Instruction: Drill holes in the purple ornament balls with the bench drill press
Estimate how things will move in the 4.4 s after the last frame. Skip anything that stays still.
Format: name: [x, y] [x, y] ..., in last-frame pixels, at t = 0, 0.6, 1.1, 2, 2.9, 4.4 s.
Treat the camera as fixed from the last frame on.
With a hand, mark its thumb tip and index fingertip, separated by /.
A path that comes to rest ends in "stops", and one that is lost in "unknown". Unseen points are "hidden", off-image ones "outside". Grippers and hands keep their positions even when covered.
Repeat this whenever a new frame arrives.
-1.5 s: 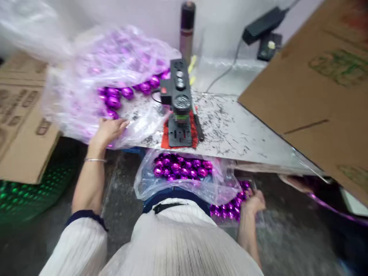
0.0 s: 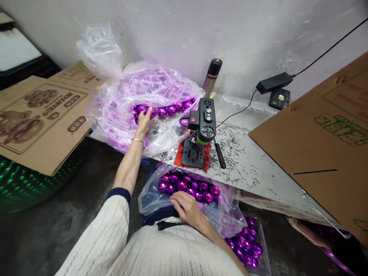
drill press lever with black grip: [220, 156] [220, 156] [220, 156] [220, 156] [213, 164] [217, 163]
purple ornament ball: [143, 112] [180, 145] [192, 151] [195, 151] [195, 150] hidden
left hand: [152, 106]/[151, 108] [178, 144]/[179, 142] [195, 157]/[189, 146] [199, 156]/[194, 144] [198, 157]/[194, 145] [151, 132]/[153, 127]
right hand: [172, 201]/[169, 201] [183, 198]/[179, 198] [187, 196]/[182, 194] [215, 169]/[233, 159] [209, 161]/[205, 165] [214, 155]/[207, 164]

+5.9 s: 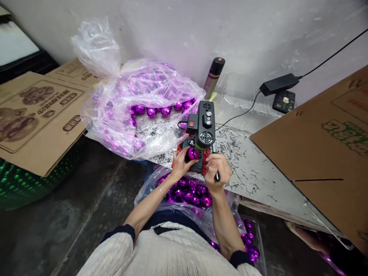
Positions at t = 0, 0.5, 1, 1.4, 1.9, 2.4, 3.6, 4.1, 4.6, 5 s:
drill press lever with black grip: [216, 170] [212, 171] [212, 171] [220, 169] [216, 172] [215, 172] [222, 167] [212, 171] [211, 172] [206, 173]
purple ornament ball: [151, 112] [151, 112] [151, 112] [151, 112] [151, 112] [152, 110] [194, 154] stops
left hand: [198, 160]/[192, 147] [198, 161]/[193, 147] [197, 160]/[193, 148] [197, 165]/[190, 149] [188, 182]/[186, 177] [158, 108]/[154, 111] [197, 161]/[193, 148] stops
right hand: [213, 161]/[206, 167] [208, 166]/[203, 169] [209, 168]/[203, 170] [216, 158]/[208, 167] [212, 163]/[205, 170] [211, 163]/[204, 169] [218, 155]/[209, 162] [209, 167]/[202, 169] stops

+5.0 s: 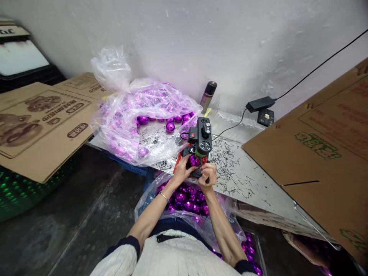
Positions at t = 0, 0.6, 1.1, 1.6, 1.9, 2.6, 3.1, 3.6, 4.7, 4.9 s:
drill press lever with black grip: [207, 175] [217, 170] [216, 170] [216, 171] [216, 170] [221, 166] [221, 168] [213, 172] [218, 171] [221, 165]
purple ornament ball: [170, 126] [170, 126] [170, 124] [172, 125] [175, 123] [189, 158] [195, 160] [195, 158] [195, 159] [191, 167]
left hand: [195, 165]/[192, 154] [188, 201]/[189, 187] [172, 128]/[167, 129] [178, 128]/[171, 123] [179, 125]/[175, 123] [190, 161]/[185, 154] [196, 166]/[192, 154] [196, 166]/[193, 154] [197, 166]/[193, 153] [196, 179]/[192, 164]
right hand: [207, 170]/[202, 174] [215, 161]/[207, 169] [213, 163]/[206, 170] [213, 163]/[207, 170] [213, 163]/[206, 169] [217, 157]/[211, 165] [216, 159]/[209, 166] [211, 166]/[205, 170] [215, 162]/[208, 169] [219, 155]/[211, 166]

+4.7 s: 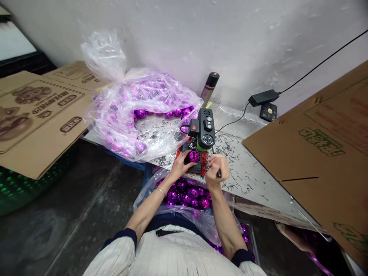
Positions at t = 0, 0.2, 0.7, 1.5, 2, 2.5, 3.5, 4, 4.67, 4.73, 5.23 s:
drill press lever with black grip: [218, 169] [222, 163] [217, 169] [216, 169] [217, 169] [218, 168] [214, 170] [212, 171] [207, 172] [210, 171] [216, 170]
purple ornament ball: [194, 156] [190, 164] hidden hidden hidden hidden hidden hidden hidden hidden hidden
purple ornament ball: [141, 147] [141, 147] [146, 144] [154, 138] [178, 155] [191, 157] [194, 156] [194, 156] [193, 156] [194, 155] hidden
left hand: [196, 163]/[192, 150] [195, 176]/[190, 160] [145, 135]/[148, 134] [156, 142]/[155, 133] [176, 152]/[179, 151] [195, 164]/[189, 151] [196, 162]/[192, 150] [197, 162]/[192, 150] [196, 161]/[192, 150] [197, 161]/[192, 150] [193, 200]/[191, 181]
right hand: [215, 160]/[208, 166] [220, 153]/[211, 164] [215, 159]/[207, 167] [214, 160]/[206, 167] [214, 160]/[207, 166] [215, 159]/[207, 165] [211, 163]/[204, 167] [209, 167]/[203, 169] [208, 167]/[201, 170] [210, 166]/[202, 170] [213, 162]/[206, 168]

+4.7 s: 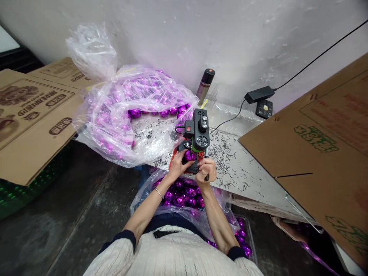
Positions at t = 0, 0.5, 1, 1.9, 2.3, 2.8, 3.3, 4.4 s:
drill press lever with black grip: [206, 172] [213, 171] [211, 172] [214, 169] [213, 169] [213, 170] [208, 172] [212, 172]
purple ornament ball: hidden hidden [180, 128] [177, 152] [186, 155] [191, 157] [191, 157] hidden
left hand: [194, 161]/[189, 150] [191, 200]/[188, 182] [183, 130]/[184, 122] [177, 151]/[175, 144] [191, 160]/[184, 149] [195, 162]/[189, 150] [194, 161]/[189, 151] [177, 115]/[175, 112]
right hand: [206, 167]/[199, 171] [210, 163]/[203, 169] [209, 164]/[201, 170] [211, 160]/[204, 167] [209, 161]/[204, 168] [209, 163]/[203, 168] [207, 169]/[200, 170] [209, 164]/[202, 170]

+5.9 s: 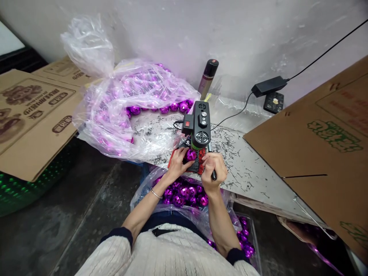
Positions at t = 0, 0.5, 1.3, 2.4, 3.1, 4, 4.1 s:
purple ornament ball: [174, 107] [174, 107] [174, 107] hidden [180, 153] [190, 155] [190, 155]
left hand: [193, 161]/[189, 148] [194, 160]/[190, 147] [191, 169]/[185, 152] unknown

